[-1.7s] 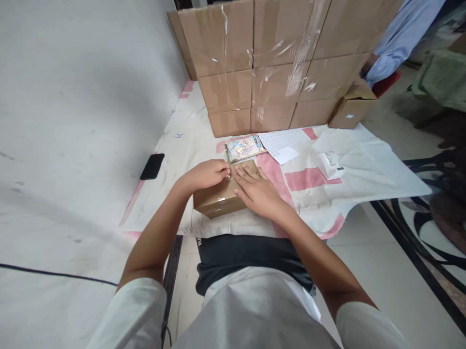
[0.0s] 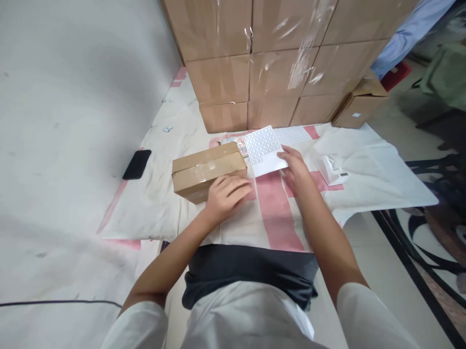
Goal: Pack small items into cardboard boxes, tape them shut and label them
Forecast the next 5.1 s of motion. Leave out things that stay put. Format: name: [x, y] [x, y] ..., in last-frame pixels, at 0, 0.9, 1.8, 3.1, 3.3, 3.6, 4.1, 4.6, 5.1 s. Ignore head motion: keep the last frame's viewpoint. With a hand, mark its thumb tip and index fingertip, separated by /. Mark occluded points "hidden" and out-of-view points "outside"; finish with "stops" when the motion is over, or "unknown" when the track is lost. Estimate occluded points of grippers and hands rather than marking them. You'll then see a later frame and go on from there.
partly used label sheet: [264, 151] [268, 167] [267, 172] [276, 163] [284, 165] stops
small label sticker: hidden hidden hidden [273, 168] [288, 163] [264, 166] [242, 182] [239, 184] [239, 184]
left hand: [245, 190]/[251, 189] [276, 170]/[276, 168] [268, 170]/[271, 173] [270, 173]/[271, 173] [253, 171]/[246, 157] [215, 188]/[216, 165] [213, 196]/[216, 172] stops
right hand: [275, 155]/[275, 148] [276, 169]/[275, 171] [272, 172]/[271, 175] [272, 169]/[274, 171] [287, 162]/[286, 166] [264, 167]/[261, 168] [246, 184]/[241, 185] [244, 186]/[238, 184] [243, 186]/[237, 184]

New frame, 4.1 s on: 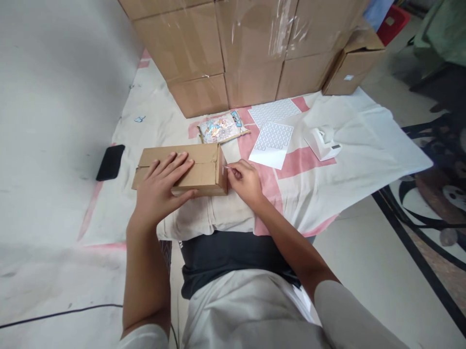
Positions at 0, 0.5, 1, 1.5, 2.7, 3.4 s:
right hand: [230, 170]/[226, 171] [229, 172]/[222, 170] [228, 173]/[221, 170] [228, 172]/[221, 171] [228, 178]/[221, 172] [212, 200]/[220, 142]

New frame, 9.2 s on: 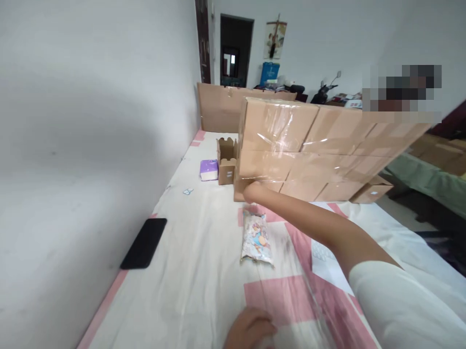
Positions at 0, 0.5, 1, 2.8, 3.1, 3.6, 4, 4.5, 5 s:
cardboard box with notched flaps: [226, 162] [228, 159] [210, 156] outside outside outside outside outside outside
purple tissue pack: [209, 170] [209, 170] hidden outside outside outside outside outside outside
left hand: [267, 341]/[269, 327] [206, 175]/[203, 176] unknown
right hand: [232, 184]/[235, 180] [212, 168]/[219, 167] [208, 177]/[208, 181] outside outside outside outside outside outside

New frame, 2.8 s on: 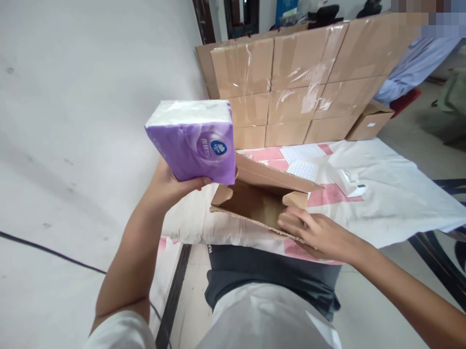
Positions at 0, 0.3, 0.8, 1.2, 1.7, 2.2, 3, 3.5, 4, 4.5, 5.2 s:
cardboard box with notched flaps: [262, 196] [263, 193] [250, 206] [254, 206] [275, 219] [231, 222] [254, 225] [254, 225] [248, 231] [241, 228] [251, 205]
purple tissue pack: [195, 141] [197, 147] [211, 157] [222, 164] [247, 209] [255, 212] [220, 178] [234, 188] [238, 209] [240, 225] [249, 201]
left hand: [212, 182]/[199, 163] [214, 185]/[203, 163] [216, 188]/[214, 174] [225, 193]/[224, 171] [229, 219]/[242, 190] [245, 217]/[250, 189] [220, 190]/[214, 179] [236, 220]/[224, 196] [230, 241]/[231, 238] [231, 250]/[239, 256] [231, 232]/[223, 208]
right hand: [302, 231]/[276, 221] [313, 224]/[276, 216] [294, 229]/[264, 228] [298, 229]/[266, 225] [282, 241]/[258, 230] [279, 248]/[261, 236] [311, 218]/[301, 212] [250, 210]/[253, 148] unknown

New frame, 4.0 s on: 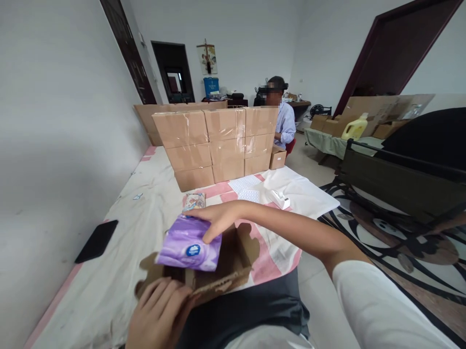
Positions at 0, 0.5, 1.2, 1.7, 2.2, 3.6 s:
cardboard box with notched flaps: [208, 269] [200, 269] [208, 242] [213, 236] [213, 226] [211, 222]
purple tissue pack: [195, 252] [202, 271] [210, 232] stops
left hand: [191, 293]/[191, 290] [193, 304]/[204, 307] [191, 283]/[177, 257] [184, 248]/[172, 217] [220, 236]/[218, 222] [288, 206]/[275, 188]

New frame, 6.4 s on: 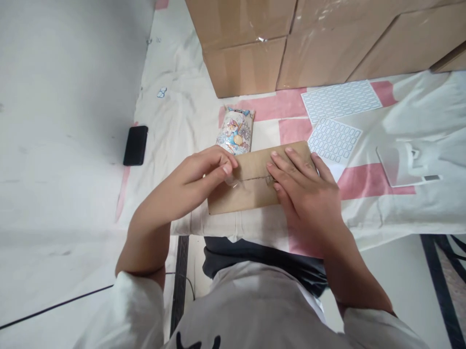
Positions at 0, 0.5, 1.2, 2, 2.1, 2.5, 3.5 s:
strip of clear tape: [235, 181] [228, 191] [239, 211] [234, 197] [231, 196] [241, 201] hidden
left hand: [235, 167]/[230, 183] [230, 176]/[223, 195] [234, 196]/[225, 214] [218, 176]/[211, 194] [212, 174]/[208, 193] [214, 178]/[212, 195] unknown
right hand: [279, 184]/[265, 168] [255, 204]/[241, 199] [258, 215]/[259, 225] [251, 207]/[263, 222] [253, 205]/[267, 222] [265, 213]/[269, 226] [252, 186]/[251, 150]

